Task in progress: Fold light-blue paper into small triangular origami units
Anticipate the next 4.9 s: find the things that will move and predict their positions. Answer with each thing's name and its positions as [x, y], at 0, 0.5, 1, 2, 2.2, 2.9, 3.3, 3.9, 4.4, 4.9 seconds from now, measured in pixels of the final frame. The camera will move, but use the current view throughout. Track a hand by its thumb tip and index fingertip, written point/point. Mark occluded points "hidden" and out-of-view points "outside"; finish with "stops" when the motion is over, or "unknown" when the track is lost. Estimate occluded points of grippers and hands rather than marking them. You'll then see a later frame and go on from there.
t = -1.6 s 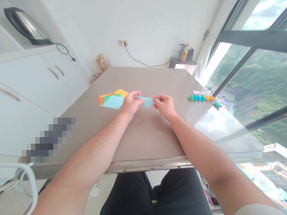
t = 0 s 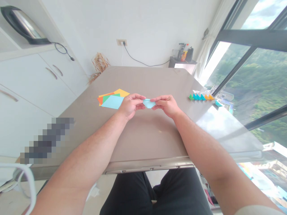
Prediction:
left hand: [145, 101]/[144, 98] [145, 100]/[142, 98] [144, 100]/[141, 98] [148, 100]/[147, 100] [150, 102]/[147, 103] [149, 103]/[147, 104] [147, 102]/[145, 103] [151, 105]/[148, 105] [150, 103]/[147, 102] [148, 100]/[146, 99]

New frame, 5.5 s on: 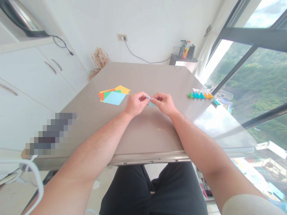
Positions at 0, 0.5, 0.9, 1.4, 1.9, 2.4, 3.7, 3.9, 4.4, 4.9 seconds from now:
left hand: [149, 99]/[149, 100] [151, 100]/[150, 99] [151, 98]/[149, 99] [150, 97]/[148, 99] [150, 99]/[148, 101] [147, 96]/[146, 98] [145, 96]/[144, 97] [147, 97]/[145, 98] [149, 100]/[147, 101] [145, 95]/[143, 95]

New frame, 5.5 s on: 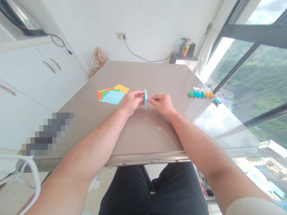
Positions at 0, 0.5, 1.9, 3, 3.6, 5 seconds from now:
light-blue folded origami paper: [146, 99] [140, 123] [143, 91] [151, 99] [148, 100] [146, 94]
left hand: [149, 96]/[147, 94] [145, 97]/[145, 97] [148, 95]/[147, 89] [153, 101]/[153, 96] [150, 101]/[151, 95] [145, 93]/[140, 90]
right hand: [149, 99]/[149, 102] [147, 108]/[145, 107] [144, 101]/[150, 101] [149, 100]/[151, 100] [151, 98]/[149, 96] [149, 97]/[150, 97]

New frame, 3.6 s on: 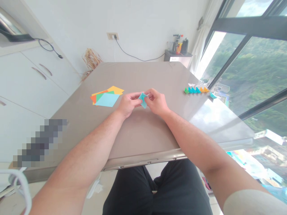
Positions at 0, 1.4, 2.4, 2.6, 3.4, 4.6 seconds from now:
light-blue folded origami paper: [143, 100] [140, 94] [143, 100] [143, 100] [145, 100] [146, 100]
left hand: [145, 101]/[146, 95] [139, 93]/[134, 91] [145, 96]/[141, 95] [145, 96]/[141, 96] [145, 95]/[143, 98] [144, 98]/[143, 100]

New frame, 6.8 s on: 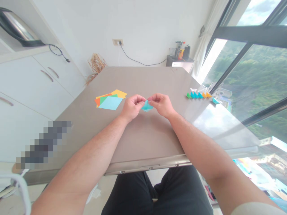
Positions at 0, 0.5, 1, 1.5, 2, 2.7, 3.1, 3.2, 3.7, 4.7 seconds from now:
right hand: [149, 102]/[149, 101] [149, 103]/[149, 103] [148, 104]/[150, 103] [148, 104]/[150, 103] [148, 105]/[149, 104] [151, 108]/[145, 106] [143, 114]/[142, 110] [142, 115]/[142, 109] [143, 110]/[143, 109] [144, 107]/[143, 107]

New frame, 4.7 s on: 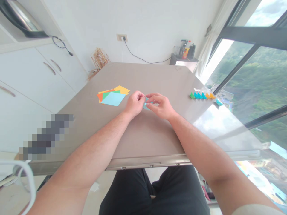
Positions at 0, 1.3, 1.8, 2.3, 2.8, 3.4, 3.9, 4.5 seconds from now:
right hand: [147, 105]/[146, 105] [147, 102]/[148, 104] [149, 100]/[152, 101] [149, 100]/[152, 99] [149, 99]/[152, 99] [152, 99]/[152, 100] stops

